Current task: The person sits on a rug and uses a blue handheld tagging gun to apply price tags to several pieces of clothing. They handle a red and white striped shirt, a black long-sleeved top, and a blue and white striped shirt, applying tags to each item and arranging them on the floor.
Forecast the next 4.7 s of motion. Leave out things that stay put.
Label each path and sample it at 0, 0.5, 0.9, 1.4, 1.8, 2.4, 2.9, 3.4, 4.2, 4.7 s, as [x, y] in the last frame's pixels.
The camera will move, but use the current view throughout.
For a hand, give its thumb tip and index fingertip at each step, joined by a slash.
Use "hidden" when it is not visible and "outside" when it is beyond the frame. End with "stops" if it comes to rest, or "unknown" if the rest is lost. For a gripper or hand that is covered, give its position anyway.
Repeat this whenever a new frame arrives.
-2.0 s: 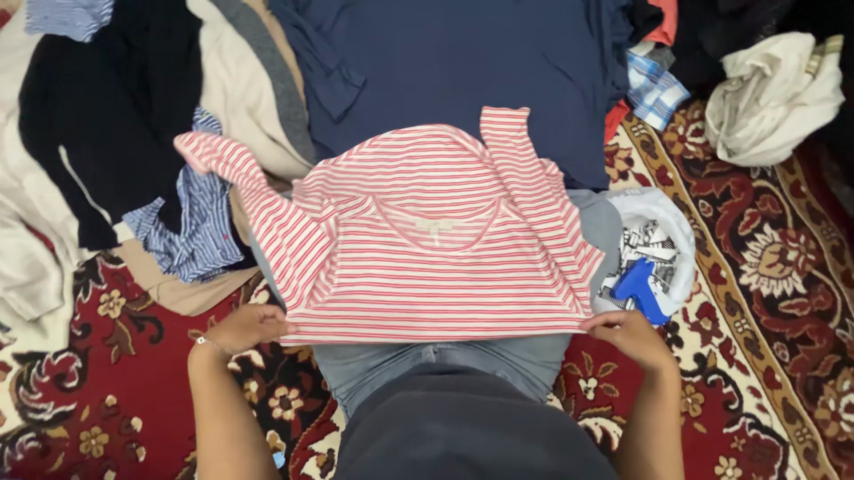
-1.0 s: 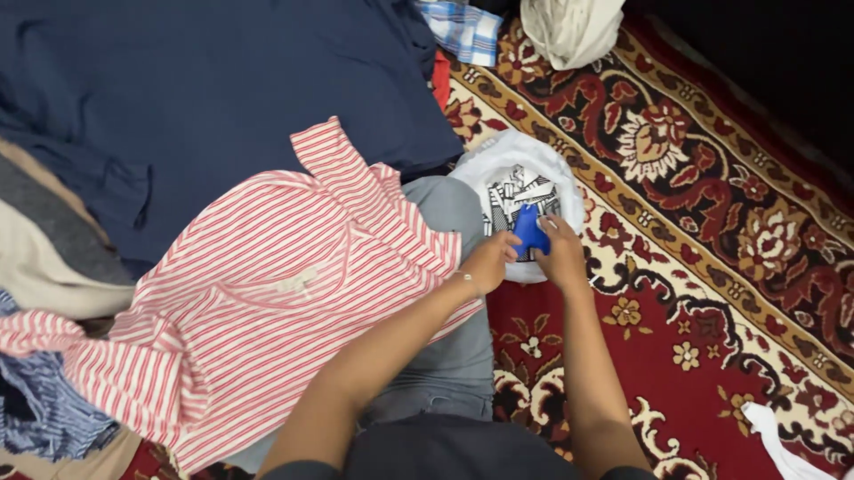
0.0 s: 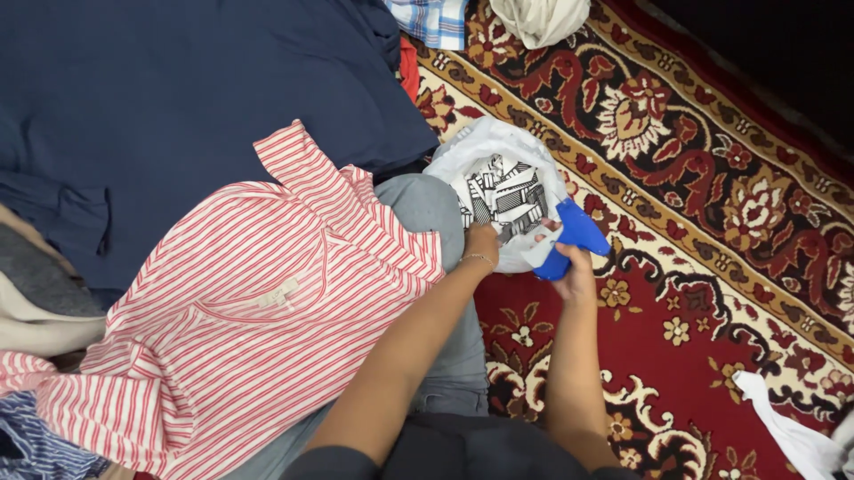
blue tagging gun: [571, 237] [560, 239] [514, 240] [469, 239] [536, 239] [542, 241] [486, 232] [388, 253] [274, 315] [304, 294]
black and white price tag: hidden [510, 203] [455, 189] [425, 214] [499, 204] [511, 200] [441, 194] [343, 243] [233, 323] [268, 314]
left hand: [498, 244]/[492, 237] [492, 220]/[491, 196] [432, 210]/[429, 185] [409, 230]/[412, 202] [458, 227]/[464, 196] [496, 204]/[492, 193] [433, 191]/[424, 163] [337, 228]/[326, 214] [222, 313]/[216, 301] [254, 313]/[231, 286]
right hand: [556, 242]/[559, 225] [544, 242]/[545, 226] [497, 260]/[497, 233] [425, 240]/[452, 217] [514, 242]/[525, 212] [520, 240]/[529, 220] [461, 240]/[465, 220] [363, 270]/[367, 249] [254, 332]/[246, 301] [274, 322]/[291, 291]

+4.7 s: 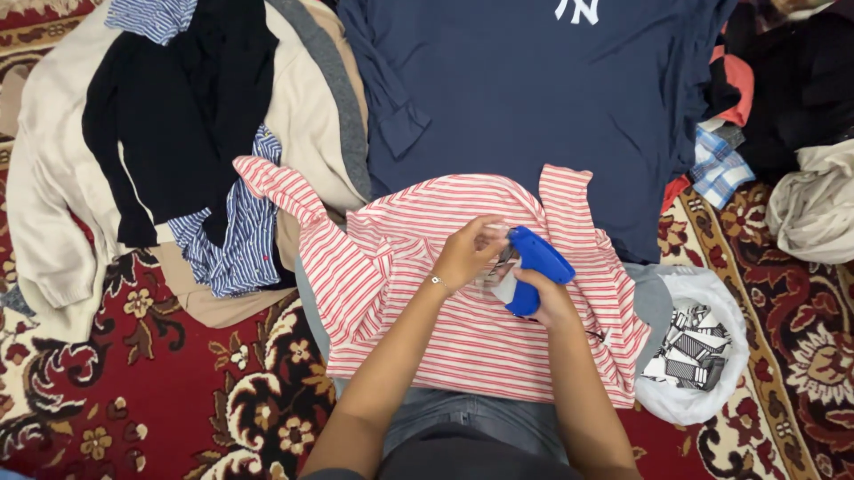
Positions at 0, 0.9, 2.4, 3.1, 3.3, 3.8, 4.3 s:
blue tagging gun: [534, 264] [541, 271] [519, 319] [518, 320] [518, 321] [514, 322] [510, 315]
black and white price tag: [503, 256] [512, 268] [486, 304] [490, 303] [490, 303] [490, 302] [489, 290]
left hand: [506, 248]/[505, 218] [462, 278]/[462, 282] [493, 278]/[487, 262] [494, 283]/[492, 263] [491, 281]/[498, 262] [491, 280]/[497, 264] [464, 262]/[468, 261]
right hand: [504, 265]/[516, 254] [526, 271]/[521, 261] [489, 328]/[496, 309] [485, 326]/[489, 315] [492, 327]/[492, 309] [493, 319]/[505, 291] [488, 319]/[501, 287]

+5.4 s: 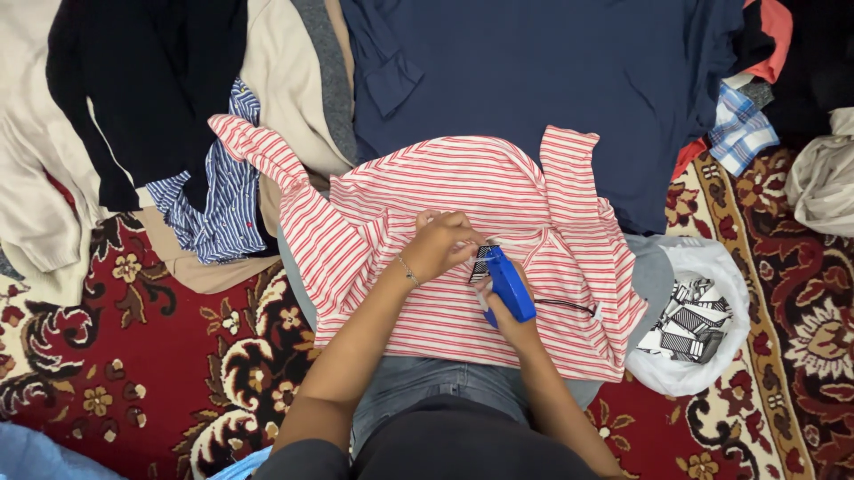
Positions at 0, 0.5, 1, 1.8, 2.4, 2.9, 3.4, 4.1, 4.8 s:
blue tagging gun: [507, 285] [510, 276] [519, 278] [518, 276] [516, 274] [520, 274] [535, 275] [536, 275] [558, 275]
black and white price tag: [480, 264] [484, 259] [490, 261] [490, 259] [486, 259] [485, 252] [478, 250] [478, 251] [470, 249]
left hand: [474, 251]/[481, 246] [477, 251]/[489, 243] [481, 256]/[497, 243] [482, 255]/[495, 243] [492, 256]/[494, 242] [487, 241]/[488, 234] [482, 238]/[484, 227] [481, 237]/[483, 228] [470, 234]/[472, 227]
right hand: [486, 290]/[495, 257] [488, 280]/[506, 247] [493, 281]/[488, 274] [493, 279]/[492, 293] [485, 277]/[483, 273] [488, 275]/[487, 271] [502, 272]/[497, 270] [506, 275]/[500, 274] [530, 269]/[522, 269]

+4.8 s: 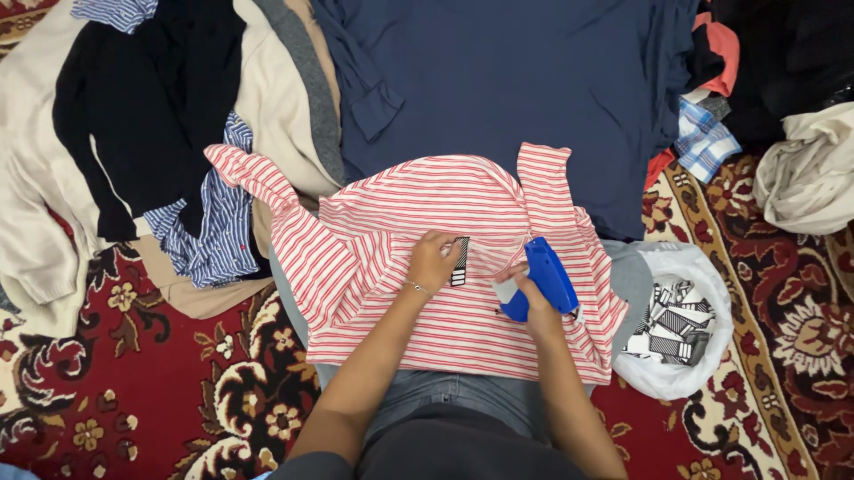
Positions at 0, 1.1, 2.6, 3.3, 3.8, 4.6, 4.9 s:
red and white striped shirt: [451, 271] [468, 270] [468, 270] [468, 270] [468, 270] [463, 277] [461, 280]
blue tagging gun: [542, 280] [618, 306] [850, 427] [675, 334] [666, 332] stops
left hand: [458, 246]/[459, 239] [592, 280]/[603, 275] [678, 354]/[678, 356] [672, 337]/[676, 319] [679, 300]/[703, 270] [418, 240]/[408, 236] [386, 233]/[386, 232]
right hand: [514, 276]/[507, 276] [596, 289]/[598, 279] [824, 397]/[835, 402] [656, 350]/[687, 340] [698, 292]/[710, 281] [545, 241]/[543, 239] [536, 249]/[535, 243]

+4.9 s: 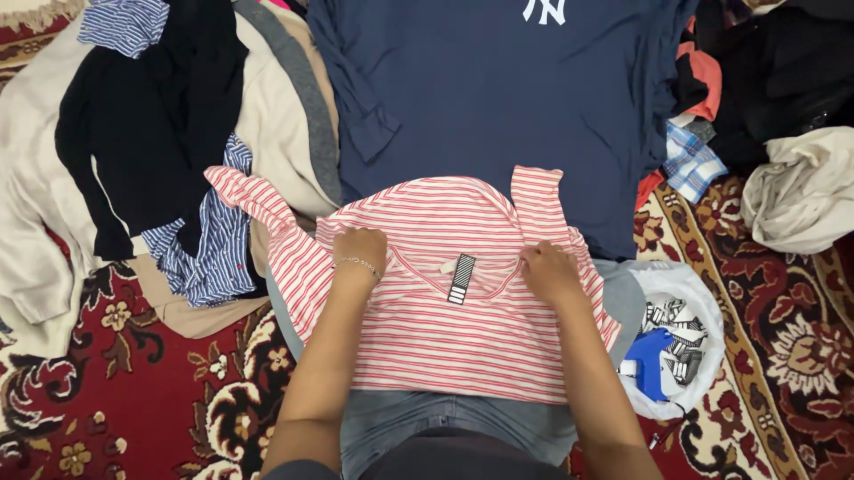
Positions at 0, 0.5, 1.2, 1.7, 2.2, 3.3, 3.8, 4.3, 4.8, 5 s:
red and white striped shirt: [448, 296] [453, 294] [460, 222] [490, 113] [500, 45] [488, 36] [484, 25] [491, 43] [497, 32] [490, 47]
left hand: [373, 249]/[373, 248] [368, 234]/[367, 235] [370, 109]/[370, 113] outside outside [377, 4]/outside [409, 60]/[385, 49] [369, 97]/[370, 105] [374, 91]/[364, 87] [370, 111]/[361, 110]
right hand: [524, 265]/[523, 259] [530, 257]/[526, 246] [576, 166]/[577, 162] [588, 28]/[613, 3] outside [595, 55]/[600, 64] [572, 59]/[589, 49] [582, 121]/[593, 123] [606, 131]/[646, 111] [588, 156]/[616, 135]

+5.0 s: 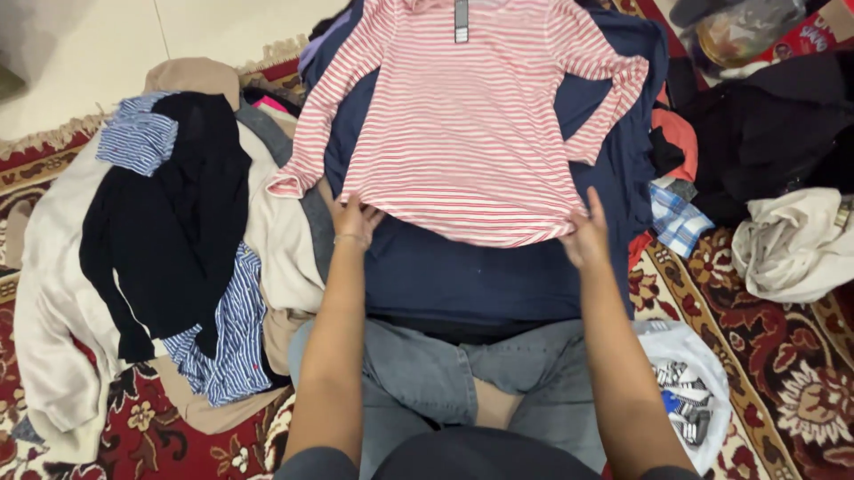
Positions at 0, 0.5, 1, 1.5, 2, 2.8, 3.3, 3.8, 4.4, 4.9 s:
red and white striped shirt: [460, 120] [455, 132] [456, 133] [456, 131] [459, 131] [459, 131] [450, 135] [461, 126] [470, 138] [463, 134]
left hand: [352, 190]/[343, 188] [447, 273]/[446, 263] [473, 276]/[470, 277] [466, 276]/[462, 276] [511, 284]/[508, 281] [541, 263]/[555, 252] [540, 226]/[545, 208] [572, 203]/[571, 195] [401, 185]/[380, 174] [357, 197]/[349, 201]
right hand: [570, 211]/[594, 188] [521, 257]/[519, 235] [506, 256]/[508, 246] [511, 260]/[512, 257] [519, 273]/[514, 265] [654, 343]/[656, 348] [567, 180]/[577, 165] [708, 91]/[740, 76] [558, 188]/[570, 186] [579, 222]/[582, 220]

